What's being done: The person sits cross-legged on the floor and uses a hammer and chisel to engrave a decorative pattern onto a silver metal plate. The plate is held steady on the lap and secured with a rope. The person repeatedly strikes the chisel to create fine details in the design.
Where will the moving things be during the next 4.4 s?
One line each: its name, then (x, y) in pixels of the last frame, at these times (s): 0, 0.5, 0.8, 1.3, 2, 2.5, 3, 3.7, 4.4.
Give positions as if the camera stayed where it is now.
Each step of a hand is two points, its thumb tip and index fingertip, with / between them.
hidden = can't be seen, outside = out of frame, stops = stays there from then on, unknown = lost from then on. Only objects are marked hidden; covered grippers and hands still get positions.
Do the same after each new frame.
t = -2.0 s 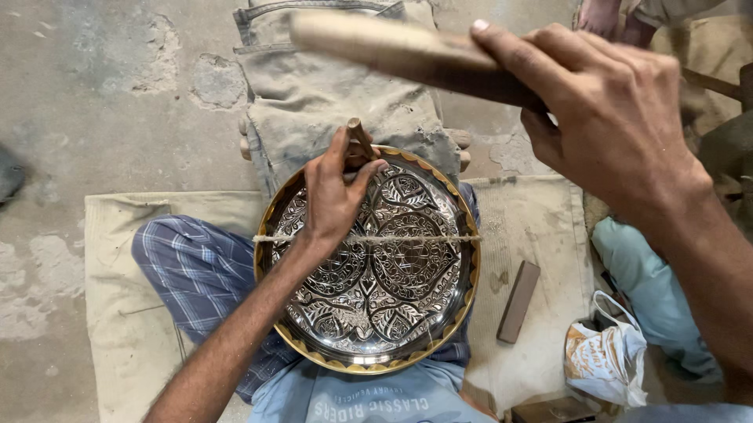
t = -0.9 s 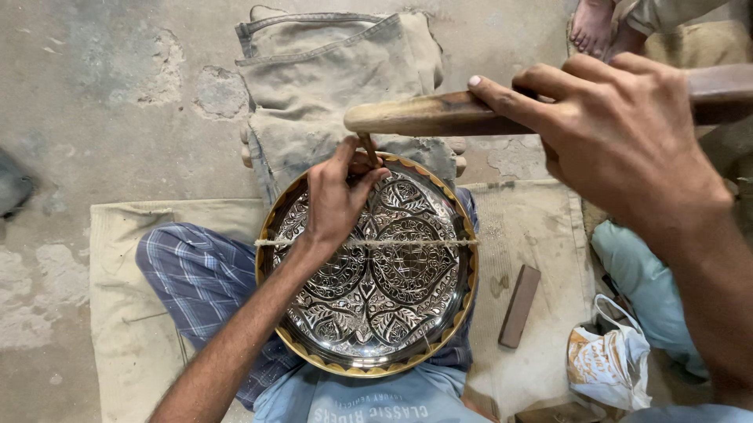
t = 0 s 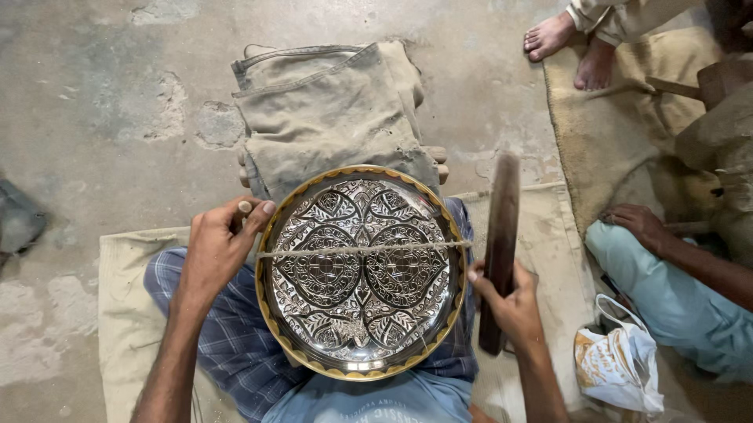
wooden mallet stick: (500, 253) (484, 239) (481, 220) (473, 283) (500, 242) (498, 246) (496, 235) (494, 223) (485, 266)
small metal chisel: (241, 215) (251, 219) (243, 231) (253, 226) (244, 261) (244, 279) (232, 291) (261, 332) (236, 268)
thin twine rope: (362, 249) (360, 245) (358, 247) (356, 283) (371, 302) (371, 306) (371, 308) (376, 298) (359, 281)
left hand: (268, 207)/(266, 209) (272, 211)/(261, 217) (265, 226)/(255, 232) (272, 221)/(262, 231) (265, 256)/(256, 271) (272, 272)/(255, 292) (264, 285)/(258, 297) (284, 333)/(270, 357) (259, 261)/(257, 277)
right hand: (473, 276)/(477, 267) (459, 265)/(461, 241) (458, 253)/(456, 221) (451, 316)/(456, 293) (467, 269)/(478, 261) (464, 274)/(474, 268) (461, 265)/(474, 257) (461, 251)/(474, 242) (460, 299)/(468, 284)

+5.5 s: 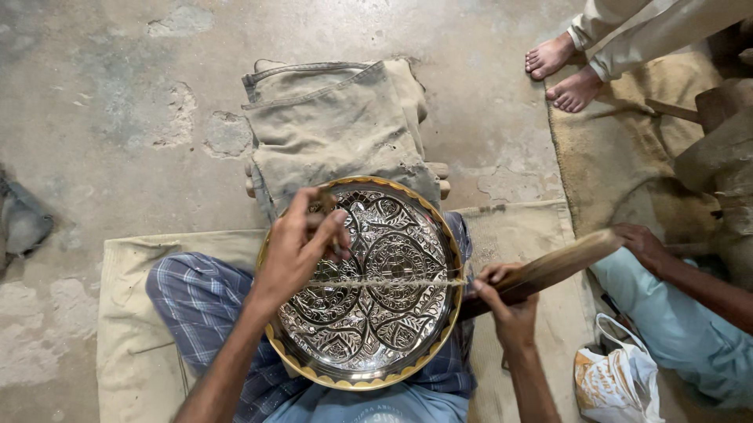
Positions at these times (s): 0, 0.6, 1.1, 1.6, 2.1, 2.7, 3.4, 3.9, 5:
wooden mallet stick: (539, 274) (535, 233) (504, 218) (474, 203) (473, 202) (462, 218) (477, 197) (472, 196) (463, 187)
small metal chisel: (322, 211) (375, 210) (376, 212) (385, 218) (388, 220) (387, 220) (386, 216) (384, 217) (381, 212)
left hand: (336, 211)/(336, 205) (373, 232)/(377, 189) (373, 238)/(381, 195) (375, 240)/(388, 209) (378, 244)/(393, 209) (378, 243)/(392, 208) (376, 240)/(388, 207) (374, 240)/(386, 205) (375, 238)/(384, 202)
right hand: (479, 287)/(495, 281) (486, 268)/(498, 257) (480, 259)/(497, 233) (476, 252)/(489, 214) (472, 247)/(488, 218) (495, 246)/(486, 212) (492, 239)/(490, 203) (499, 236)/(496, 195) (488, 227)/(487, 181)

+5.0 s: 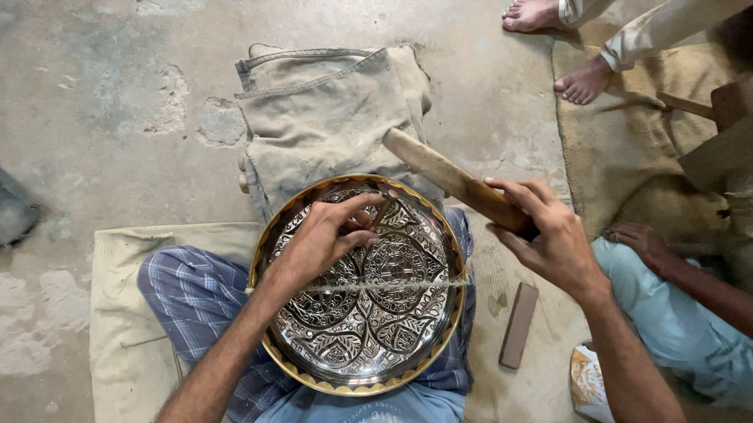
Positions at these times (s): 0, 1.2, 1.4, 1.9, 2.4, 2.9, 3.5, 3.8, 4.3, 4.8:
wooden mallet stick: (468, 188) (471, 178) (479, 174) (483, 189) (488, 192) (489, 186) (488, 198) (484, 157) (470, 167) (485, 186)
small metal chisel: (381, 211) (376, 212) (378, 212) (374, 210) (375, 211) (371, 210) stops
left hand: (374, 238)/(384, 201) (372, 239)/(379, 203) (373, 240)/(379, 205) (372, 240)/(375, 204) (370, 239)/(376, 202) (368, 237)/(373, 203) stops
right hand: (493, 230)/(494, 183) (493, 219)/(492, 165) (501, 223)/(496, 166) (493, 225)/(480, 170) (511, 220)/(494, 168) (494, 214)/(477, 162) (507, 215)/(478, 172) (506, 198)/(500, 143) (498, 198)/(478, 152) (507, 206)/(474, 159)

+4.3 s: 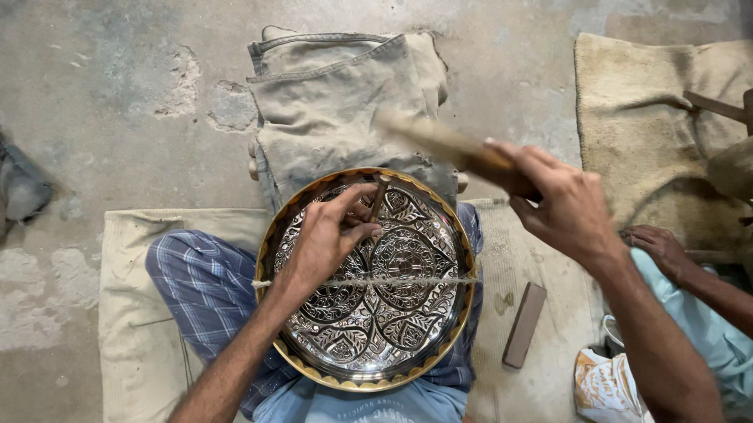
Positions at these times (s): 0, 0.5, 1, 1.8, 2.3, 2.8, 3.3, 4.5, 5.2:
wooden mallet stick: (488, 162) (502, 183) (498, 172) (502, 176) (496, 162) (482, 157) (495, 168) (488, 164) (450, 117)
small metal chisel: (378, 200) (378, 199) (377, 199) (375, 199) (375, 198) (369, 196) (366, 197) (358, 200) (355, 196)
left hand: (378, 227)/(379, 191) (378, 228)/(380, 192) (379, 226)/(379, 189) (377, 224)/(376, 190) (376, 223)/(376, 191) (375, 223)/(368, 190) (371, 221)/(366, 188) (370, 220)/(361, 192) (366, 221)/(353, 187)
right hand: (515, 196)/(498, 147) (525, 205)/(493, 154) (524, 192)/(497, 151) (525, 200)/(493, 149) (516, 180)/(491, 140) (507, 173)/(475, 133) (516, 176)/(474, 146) (505, 167)/(459, 145) (494, 160)/(472, 95)

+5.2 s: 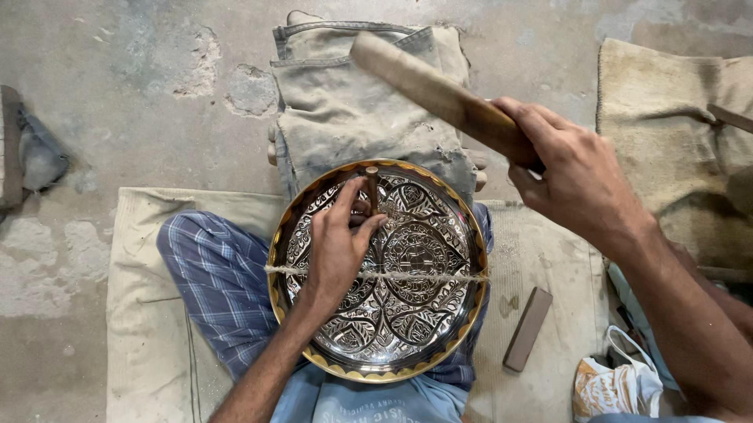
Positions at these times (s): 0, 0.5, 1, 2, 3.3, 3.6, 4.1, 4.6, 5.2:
wooden mallet stick: (476, 118) (476, 112) (476, 119) (503, 143) (499, 133) (504, 141) (501, 148) (493, 128) (487, 139)
small metal chisel: (372, 192) (368, 194) (369, 192) (368, 195) (364, 199) stops
left hand: (381, 217)/(371, 182) (378, 216)/(367, 184) (377, 216)/(365, 181) (377, 216)/(362, 182) (374, 220)/(358, 185) (379, 220)/(357, 187) (379, 220)/(353, 188) (375, 220)/(355, 184) (379, 224)/(352, 193)
right hand: (518, 164)/(502, 97) (517, 155)/(499, 94) (527, 165)/(495, 102) (528, 156)/(486, 116) (528, 148)/(491, 105) (522, 144)/(473, 115) (518, 154)/(472, 124) (533, 148)/(491, 97) (521, 158)/(479, 120)

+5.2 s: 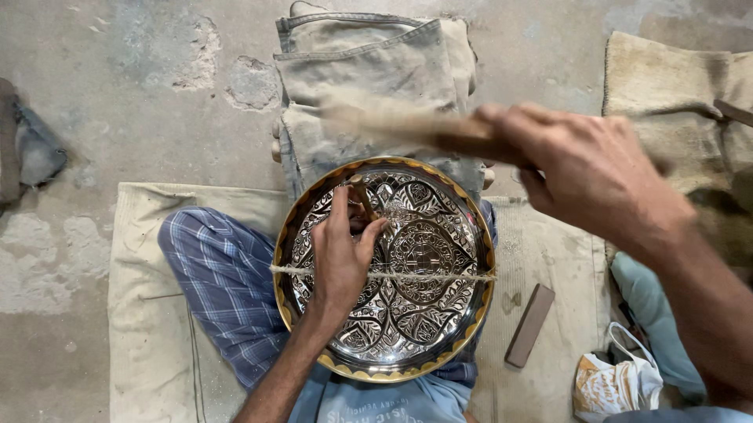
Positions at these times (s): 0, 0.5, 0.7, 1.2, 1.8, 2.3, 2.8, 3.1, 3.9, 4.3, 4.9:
wooden mallet stick: (497, 139) (525, 144) (494, 134) (488, 131) (520, 161) (522, 166) (512, 170) (505, 161) (574, 182) (511, 242) (542, 242)
small metal chisel: (365, 200) (366, 200) (365, 201) (367, 201) (386, 200) (391, 200) (387, 203) (389, 200) (351, 165) (398, 158) (432, 166)
left hand: (383, 223)/(356, 191) (382, 222)/(354, 186) (381, 221)/(354, 185) (384, 227)/(349, 190) (393, 224)/(387, 191) (395, 228)/(391, 190) (393, 225)/(386, 193) (394, 227)/(387, 193) (366, 192)/(351, 152) (396, 183)/(402, 142) (413, 190)/(435, 159)
right hand: (530, 158)/(489, 119) (548, 155)/(498, 116) (545, 156)/(504, 109) (534, 158)/(497, 110) (535, 183)/(517, 129) (533, 184)/(515, 139) (531, 173)/(489, 143) (519, 163)/(486, 136) (535, 226)/(541, 203) (487, 251)/(492, 248) (490, 262)/(493, 265)

